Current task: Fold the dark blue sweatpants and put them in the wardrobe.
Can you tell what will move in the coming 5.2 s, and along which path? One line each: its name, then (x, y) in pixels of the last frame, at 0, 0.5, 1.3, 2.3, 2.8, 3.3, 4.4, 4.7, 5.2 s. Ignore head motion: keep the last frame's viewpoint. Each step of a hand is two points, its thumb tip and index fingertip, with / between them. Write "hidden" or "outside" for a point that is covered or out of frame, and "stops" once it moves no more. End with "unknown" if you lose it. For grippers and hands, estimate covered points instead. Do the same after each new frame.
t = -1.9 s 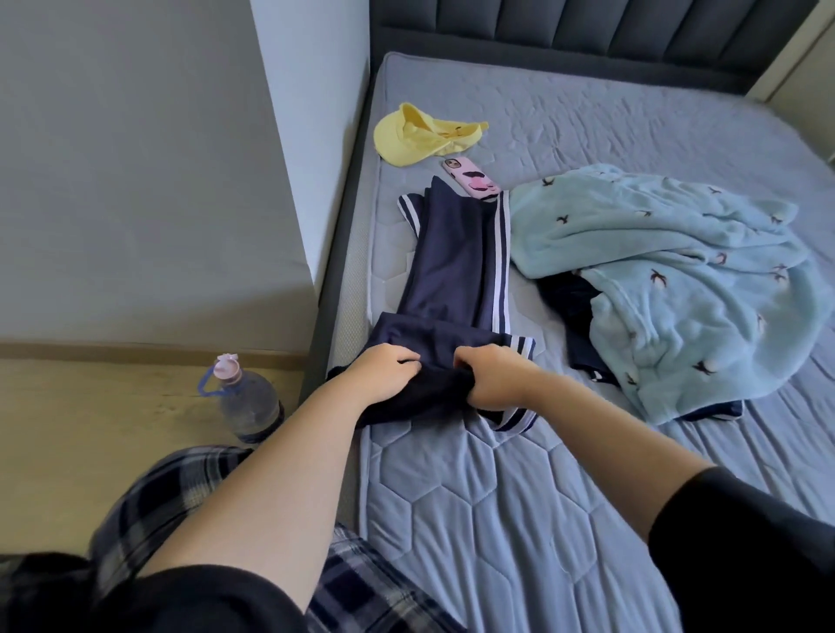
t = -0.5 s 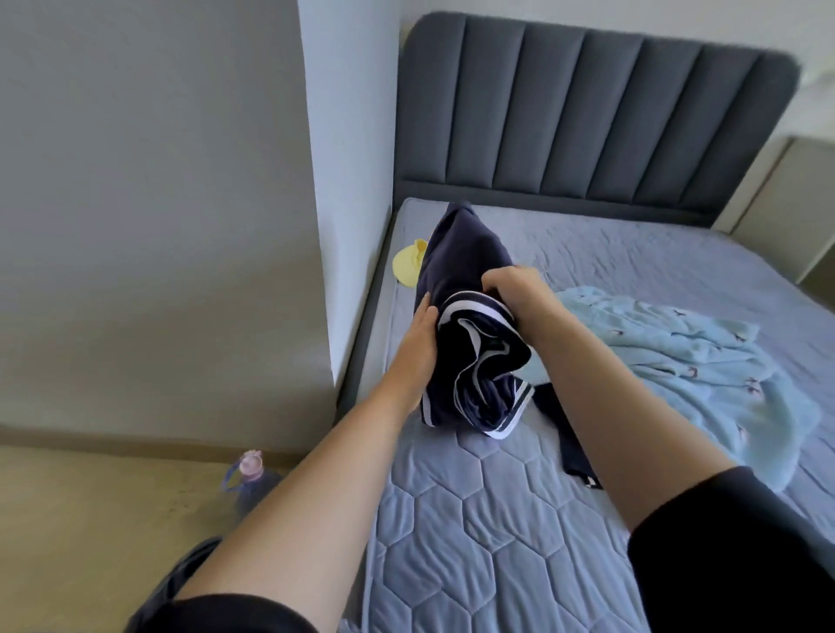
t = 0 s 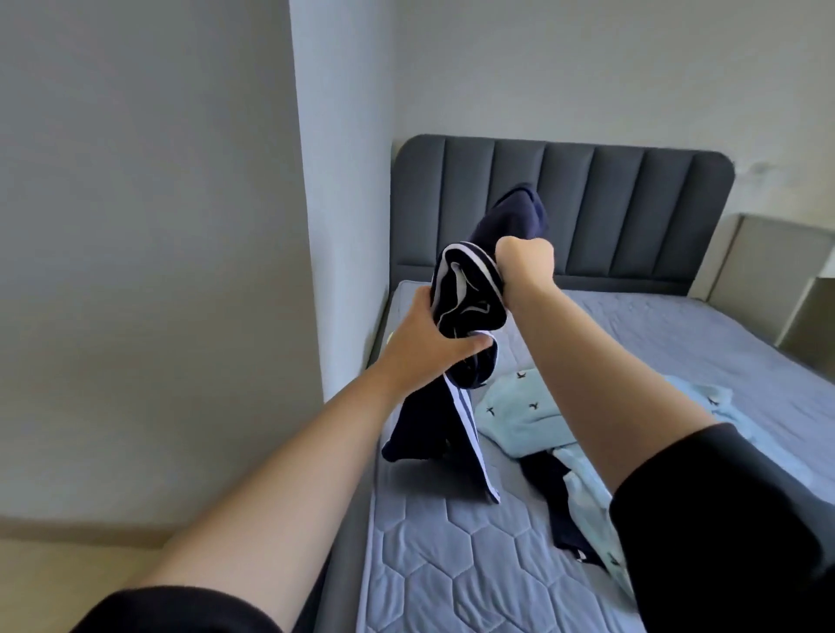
dark blue sweatpants with white stripes: (467, 320) (452, 279) (506, 293) (526, 321) (381, 543) (382, 550) (414, 550) (442, 564) (454, 574)
left hand: (489, 337)/(460, 295) (449, 229)/(439, 225) (424, 257)/(436, 276) (475, 333)/(469, 318) (314, 536)/(305, 526) (308, 532)/(303, 507) (353, 500)/(354, 509) (407, 551)/(406, 510) (425, 619)/(421, 546)
right hand: (500, 255)/(496, 251) (495, 191)/(483, 197) (517, 333)/(508, 337) (589, 256)/(592, 231) (426, 471)/(441, 448) (420, 548)/(428, 522) (406, 520)/(401, 492) (457, 574)/(457, 564) (472, 512)/(476, 508)

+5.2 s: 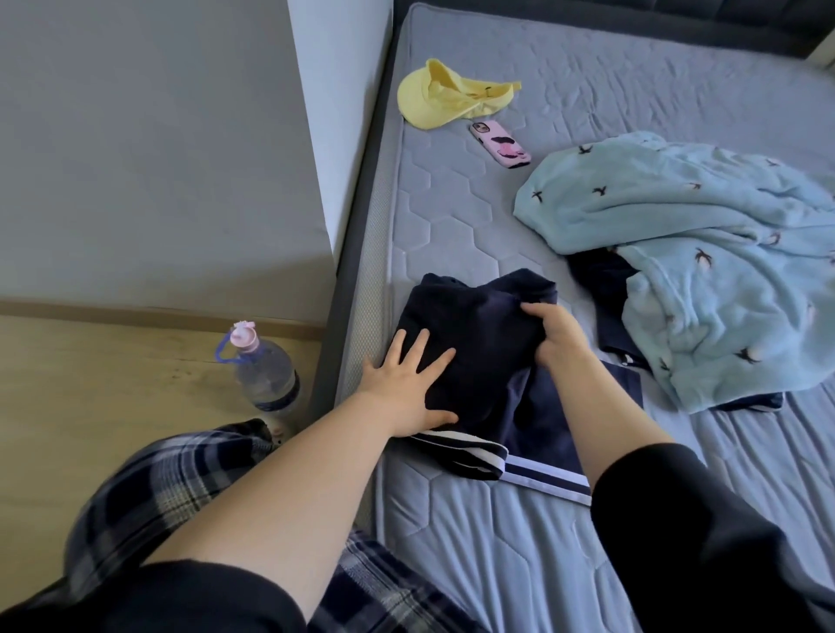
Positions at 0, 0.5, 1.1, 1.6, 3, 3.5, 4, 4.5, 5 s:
dark blue sweatpants with white stripes: (485, 372) (469, 376) (469, 369) (430, 323) (442, 338) (432, 337) (416, 340) (416, 333) (508, 324)
left hand: (455, 413)/(450, 344) (442, 369)/(409, 339) (419, 355)/(403, 339) (369, 316)/(344, 307) (380, 394)/(390, 402) (374, 315)/(352, 298) (382, 319)/(363, 323) (372, 323)/(343, 317) (474, 298)/(498, 308)
right hand: (512, 312)/(512, 307) (428, 291)/(441, 288) (512, 315)/(522, 333) (449, 287)/(472, 276) (472, 437)/(472, 427) (453, 307)/(473, 311) (430, 318)/(433, 322) (454, 320)/(459, 305) (573, 287)/(535, 307)

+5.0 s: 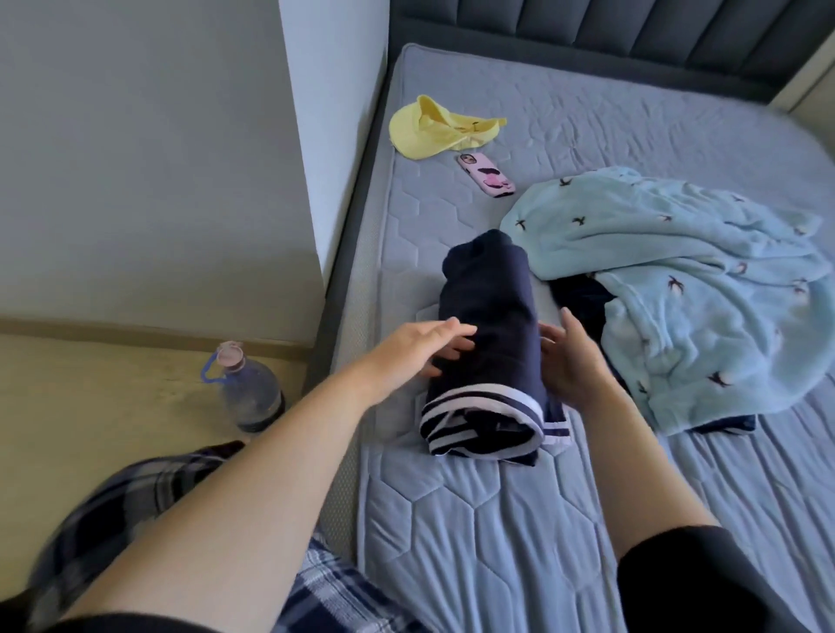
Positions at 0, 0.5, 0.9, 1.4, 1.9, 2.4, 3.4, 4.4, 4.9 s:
dark blue sweatpants with white stripes: (491, 346) (506, 366) (437, 383) (447, 390) (435, 395) (458, 347) (467, 354) (465, 361) (462, 361)
left hand: (457, 320)/(479, 331) (483, 382)/(471, 375) (368, 365)/(392, 342) (420, 385)/(391, 332) (384, 386)/(351, 369) (402, 343)/(379, 327) (427, 366)/(394, 377) (427, 367)/(429, 330) (423, 366)/(425, 331)
right hand: (553, 311)/(517, 330) (518, 363)/(515, 380) (495, 352)/(507, 389) (458, 310)/(475, 325) (452, 327)/(464, 348) (498, 336)/(542, 316) (453, 423)/(449, 351) (505, 330)/(540, 315) (487, 326)/(493, 352)

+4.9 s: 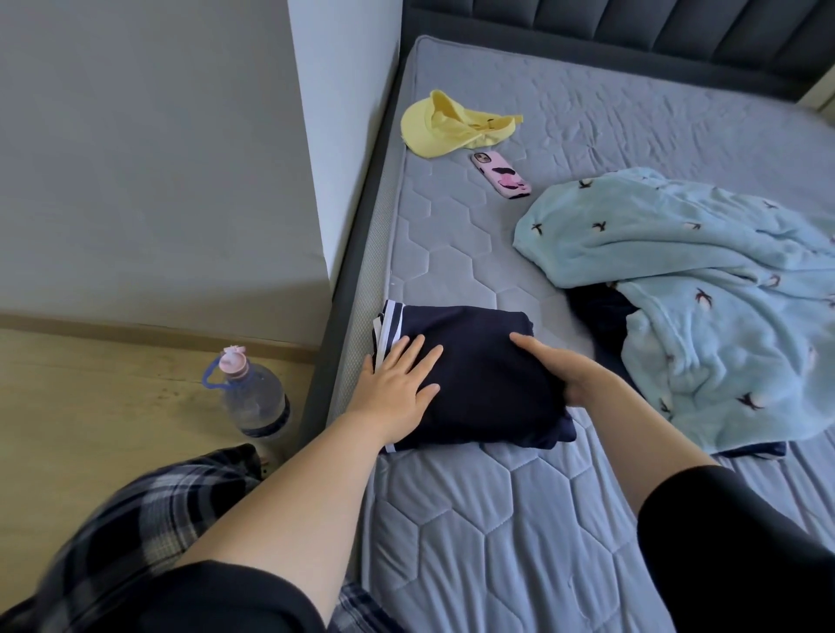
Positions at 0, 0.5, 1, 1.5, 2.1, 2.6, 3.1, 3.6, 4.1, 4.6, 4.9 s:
dark blue sweatpants with white stripes: (474, 375) (454, 358) (76, 285) outside hidden hidden hidden hidden hidden hidden hidden
left hand: (432, 379)/(436, 342) (410, 350)/(406, 317) (74, 263)/(112, 249) outside unknown
right hand: (502, 338)/(506, 364) (477, 344)/(470, 343) (126, 264)/(139, 251) outside unknown

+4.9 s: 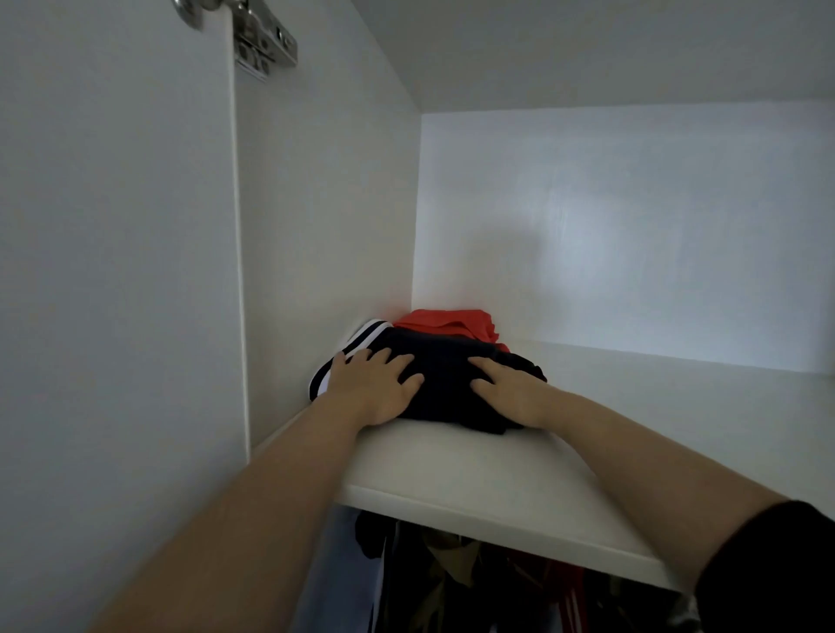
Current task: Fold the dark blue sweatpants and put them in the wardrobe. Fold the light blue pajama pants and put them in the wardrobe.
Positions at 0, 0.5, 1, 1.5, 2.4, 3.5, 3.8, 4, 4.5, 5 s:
dark blue sweatpants with white stripes: (437, 378) (434, 382) (440, 501) hidden hidden hidden hidden hidden hidden hidden
left hand: (418, 372)/(410, 350) (451, 384)/(442, 357) outside unknown
right hand: (470, 377)/(469, 353) (516, 380)/(525, 376) unknown

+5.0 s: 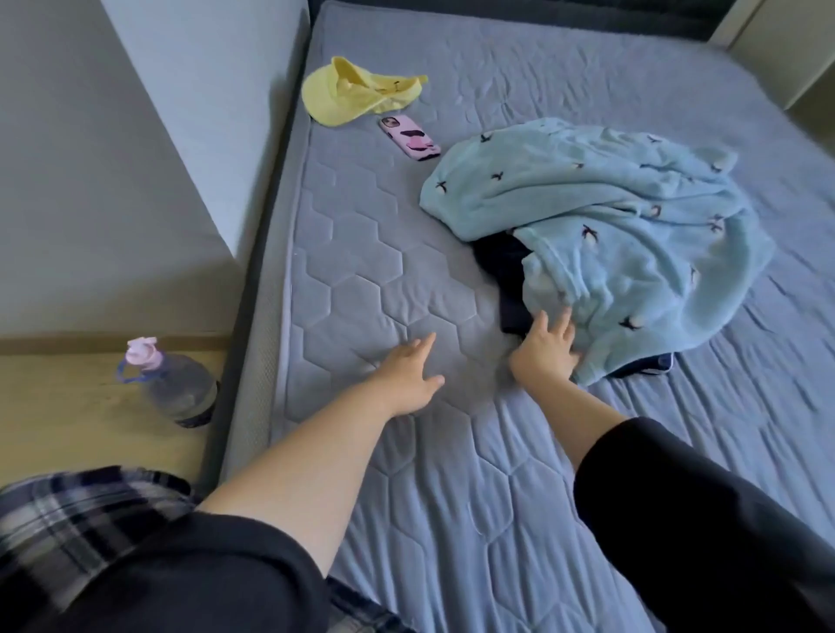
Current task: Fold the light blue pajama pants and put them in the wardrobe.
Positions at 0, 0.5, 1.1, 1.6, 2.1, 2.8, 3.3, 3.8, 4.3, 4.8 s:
light blue fleece pajama pants: (568, 176) (568, 176) (568, 176) (568, 176) (487, 220) (399, 262) (372, 270) (311, 275) (345, 295) (298, 314)
light blue fleece pajama top: (639, 281) (632, 280) (581, 339) (589, 345) (597, 342) (567, 277) stops
left hand: (439, 372)/(428, 327) (417, 373)/(404, 333) (301, 329)/(332, 334) (332, 353)/(334, 334) (290, 325)/(290, 310) (275, 264)/(289, 258) (262, 298)/(257, 297) (113, 267)/(71, 257) (316, 313)/(278, 271) (240, 248)/(239, 257)
right hand: (530, 352)/(544, 313) (531, 340)/(536, 335) (362, 360)/(346, 356) (407, 352)/(400, 357) (406, 292)/(393, 289) (379, 258)/(370, 254) (282, 313)/(261, 296) (333, 250)/(390, 232) (374, 261)/(379, 252) (295, 283)/(251, 262)

